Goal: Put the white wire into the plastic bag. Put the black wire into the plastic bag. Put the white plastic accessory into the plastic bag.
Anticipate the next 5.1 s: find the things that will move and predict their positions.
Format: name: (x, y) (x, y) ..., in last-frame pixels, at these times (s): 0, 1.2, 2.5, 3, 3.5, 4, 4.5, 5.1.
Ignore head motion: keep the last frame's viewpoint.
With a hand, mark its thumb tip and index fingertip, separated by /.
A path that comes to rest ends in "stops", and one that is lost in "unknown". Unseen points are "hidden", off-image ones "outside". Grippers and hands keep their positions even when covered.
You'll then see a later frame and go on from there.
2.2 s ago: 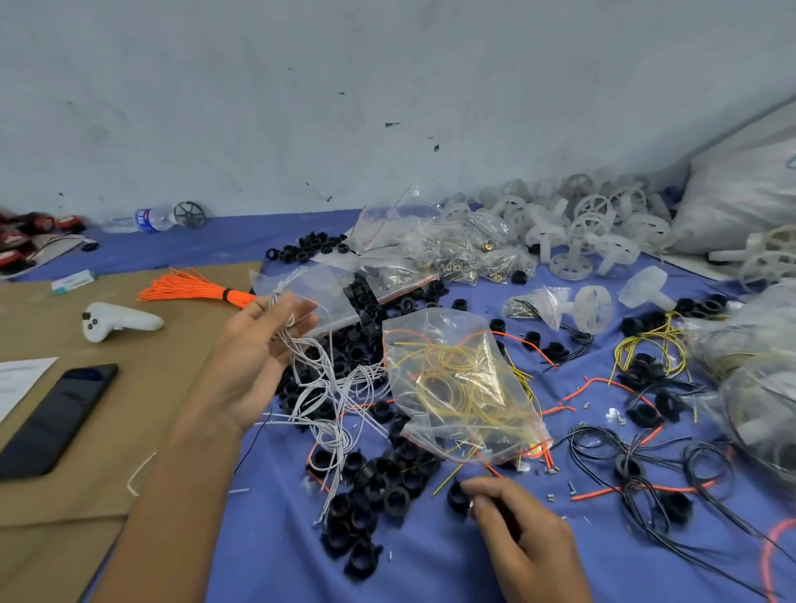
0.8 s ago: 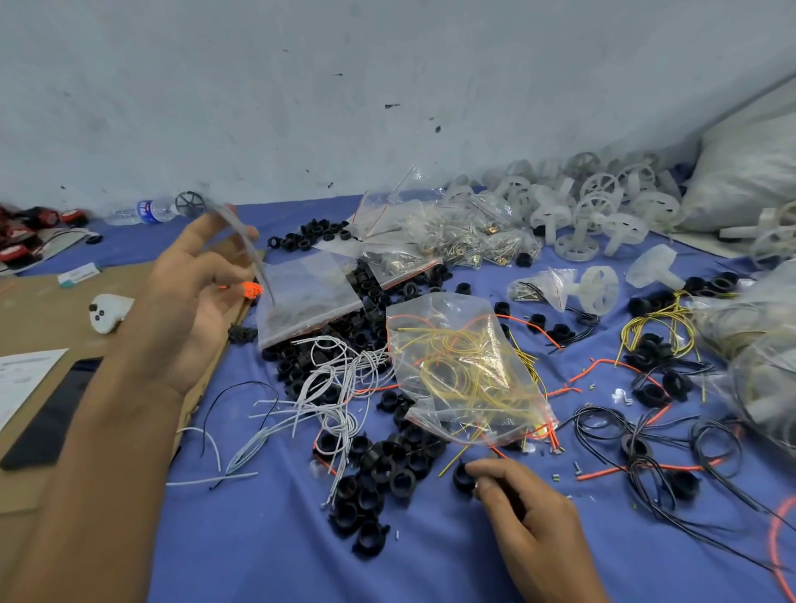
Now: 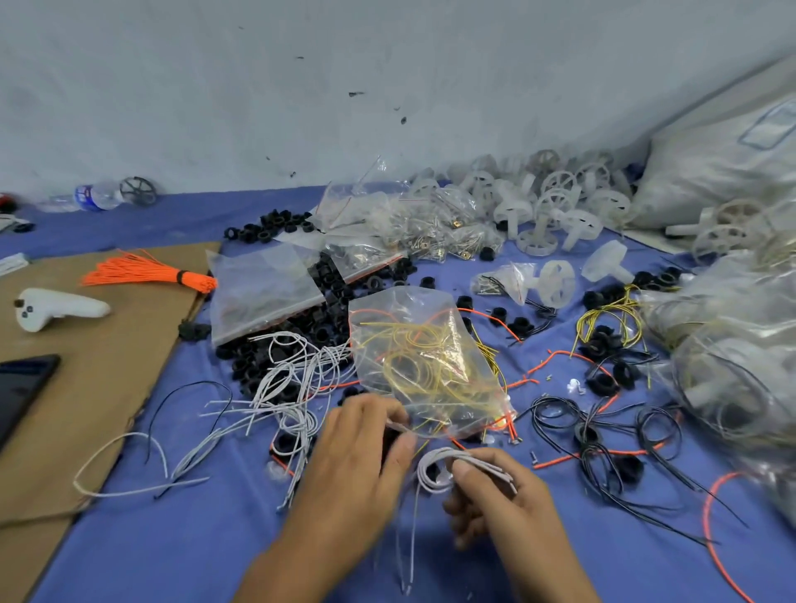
clear zip bag with red seal: (423, 361) (428, 362) (428, 374) (425, 370) (421, 371) (429, 378) stops
coiled white wire: (448, 470) (391, 341) stops
coiled black wire: (557, 420) (557, 420) (598, 386) (433, 401) (400, 352) (406, 373) stops
white plastic spoked wheel: (552, 283) (552, 283) (552, 283) (552, 283) (552, 283) (552, 283) (554, 279) (548, 334)
left hand: (418, 443)/(412, 424) (414, 441)/(398, 424) (416, 448)/(397, 464) (414, 449)/(418, 441) (413, 447)/(419, 442) (412, 446)/(415, 442) (412, 449)/(414, 441) (414, 449)/(419, 445)
right hand: (451, 466)/(444, 476) (435, 433)/(413, 431) (626, 386)/(608, 370) (434, 407)/(423, 387) (414, 365)/(416, 335) (527, 455)/(501, 446) (535, 309)/(527, 300) (596, 315)/(591, 291)

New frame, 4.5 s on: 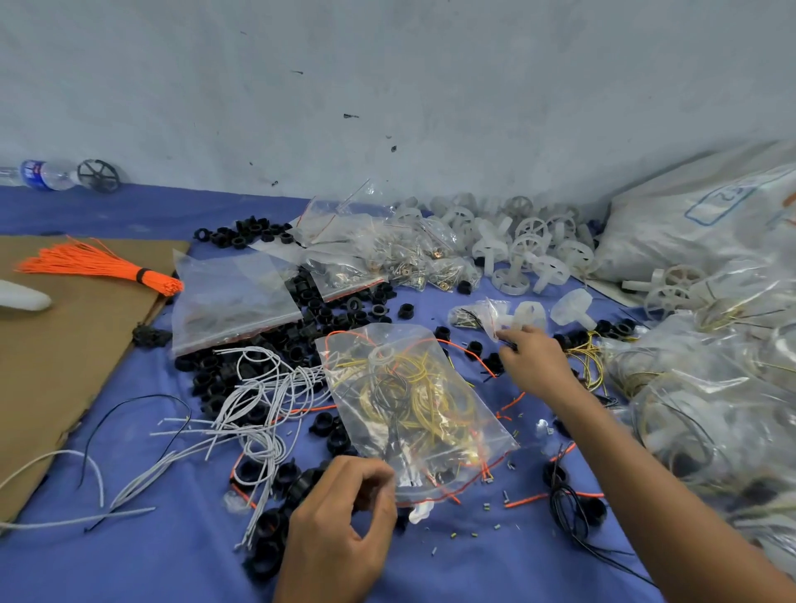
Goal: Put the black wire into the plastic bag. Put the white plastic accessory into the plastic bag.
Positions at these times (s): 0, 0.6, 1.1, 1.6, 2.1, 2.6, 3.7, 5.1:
clear zip bag with red seal: (410, 408) (411, 410) (415, 406) (412, 396) (408, 402) (398, 396) (413, 406) (398, 383)
white plastic spoked wheel: (529, 320) (523, 372) (554, 397) (449, 502) (433, 456) (409, 368) (405, 357) (405, 357)
white plastic spoked wheel: (573, 308) (573, 308) (573, 308) (573, 308) (573, 308) (573, 308) (575, 308) (420, 392)
left hand: (391, 484)/(395, 476) (395, 485)/(400, 481) (403, 491)/(404, 465) (403, 479)/(405, 480) (405, 482)/(411, 485) (406, 486)/(415, 484) (406, 474)/(412, 478) (386, 468)/(395, 458)
right hand: (510, 346)/(502, 336) (569, 359)/(565, 335) (572, 407)/(549, 389) (469, 497)/(448, 468) (447, 489)/(435, 464) (410, 426)/(413, 413) (571, 318)/(574, 301) (396, 458)/(375, 426)

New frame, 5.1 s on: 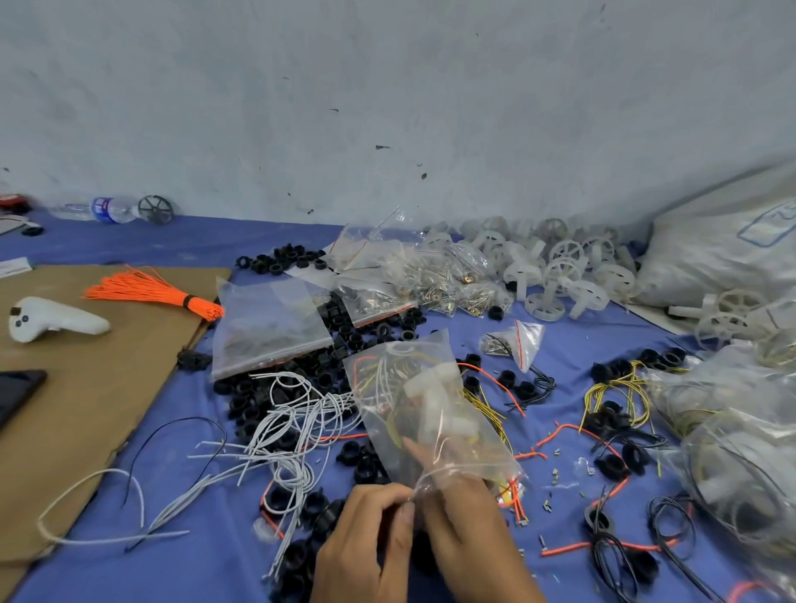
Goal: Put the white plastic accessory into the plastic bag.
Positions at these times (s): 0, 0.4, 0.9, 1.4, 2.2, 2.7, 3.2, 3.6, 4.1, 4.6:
clear zip bag with red seal: (425, 416) (429, 433) (428, 435) (428, 433) (427, 420) (430, 425) (431, 426) (433, 435) stops
white plastic spoked wheel: (448, 429) (430, 429) stops
black plastic ring: (598, 518) (594, 512) (588, 506) (513, 541) (405, 437) (404, 467) (418, 463) stops
right hand: (424, 494)/(403, 459) (591, 550)/(576, 528) (601, 539)/(597, 507) (517, 563)/(505, 541) (417, 484)/(400, 479) (406, 484)/(412, 496) (429, 544)/(418, 526) (534, 356)/(527, 348) (505, 353)/(527, 352) (535, 347)/(535, 331)

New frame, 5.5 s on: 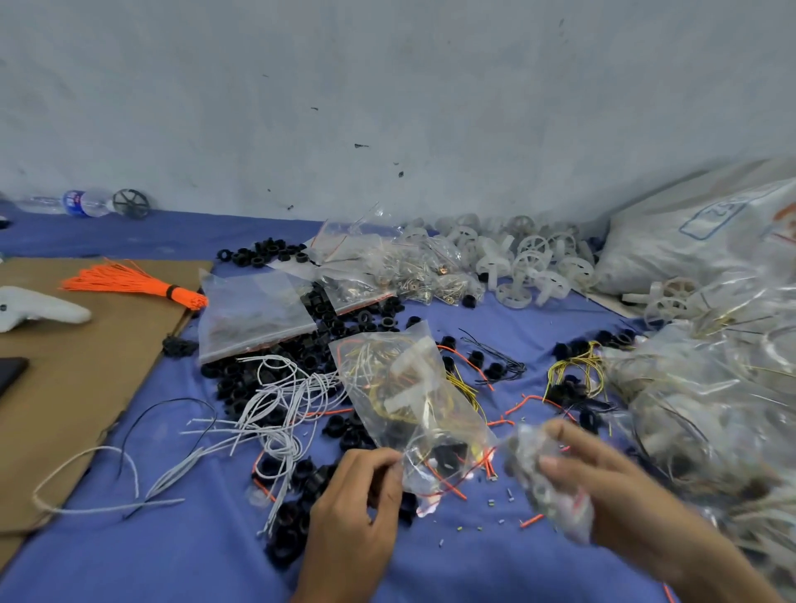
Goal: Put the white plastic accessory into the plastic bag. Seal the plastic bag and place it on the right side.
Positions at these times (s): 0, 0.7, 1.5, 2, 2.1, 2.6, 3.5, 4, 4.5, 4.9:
clear zip bag with red seal: (408, 404) (401, 403) (404, 402) (430, 341) (446, 368) (521, 474) (493, 466) (467, 486) (433, 501) (424, 501)
small bag of metal parts: (547, 482) (420, 447) (431, 429) (421, 326) (438, 344) (454, 393) (489, 497) hidden hidden hidden
left hand: (396, 465)/(401, 457) (387, 464)/(391, 451) (385, 459)/(404, 434) (345, 266)/(349, 253) (341, 269)/(344, 268) outside/(474, 484) (421, 436)/(423, 400) (409, 396)/(411, 383) (359, 399)/(360, 382) (352, 392)/(346, 375)
right hand: (539, 481)/(530, 462) (393, 466)/(402, 483) (462, 436)/(475, 405) (508, 250)/(501, 253) (522, 267)/(525, 276) (551, 369)/(557, 385) (556, 363)/(561, 384) (415, 409)/(402, 369) (370, 381)/(374, 377) (380, 373)/(386, 379)

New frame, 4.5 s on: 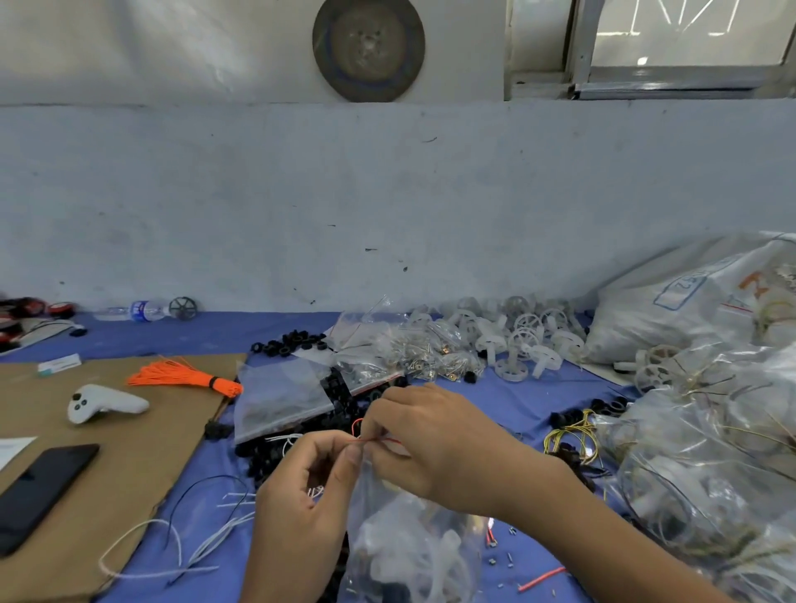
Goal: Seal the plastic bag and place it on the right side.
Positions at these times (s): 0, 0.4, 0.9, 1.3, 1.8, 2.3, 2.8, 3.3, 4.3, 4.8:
left hand: (358, 456)/(360, 445) (352, 451)/(349, 440) (362, 452)/(362, 444) (388, 459)/(389, 450) (382, 460)/(385, 458) (356, 450)/(362, 459) (433, 463)/(429, 461) (431, 466)/(429, 470) unknown
right hand: (365, 442)/(369, 440) (371, 436)/(378, 441) (384, 441)/(390, 443) (394, 448)/(400, 447) (415, 450)/(418, 446) (461, 449)/(463, 452) (439, 457)/(439, 460) (436, 463)/(441, 469) unknown

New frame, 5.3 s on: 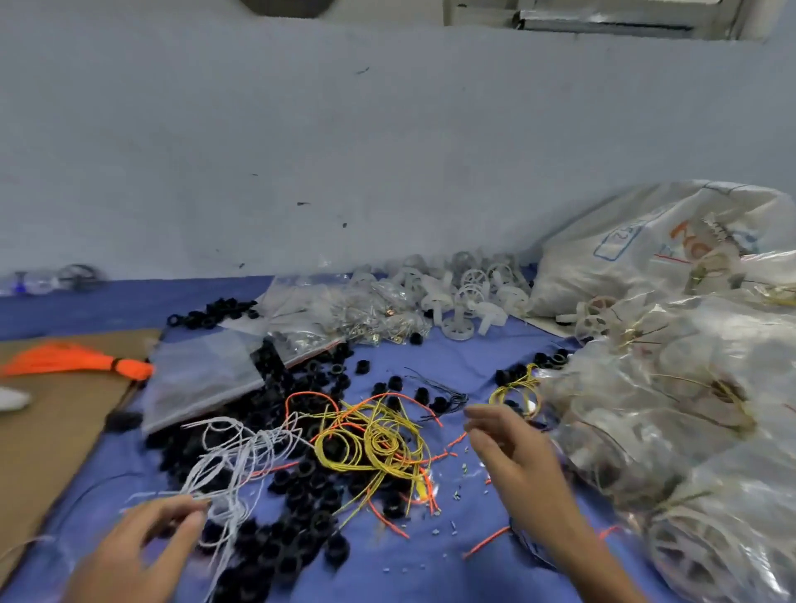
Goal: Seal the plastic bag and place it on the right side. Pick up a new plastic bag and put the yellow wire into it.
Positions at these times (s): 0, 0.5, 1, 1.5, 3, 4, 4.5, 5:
clear zip bag with red seal: (201, 377) (204, 375) (249, 407) (279, 459) (317, 449) (302, 426) (312, 427) (317, 434)
coiled yellow wire: (388, 441) (388, 441) (388, 441) (388, 441) (388, 441) (385, 438) (396, 436) (453, 419)

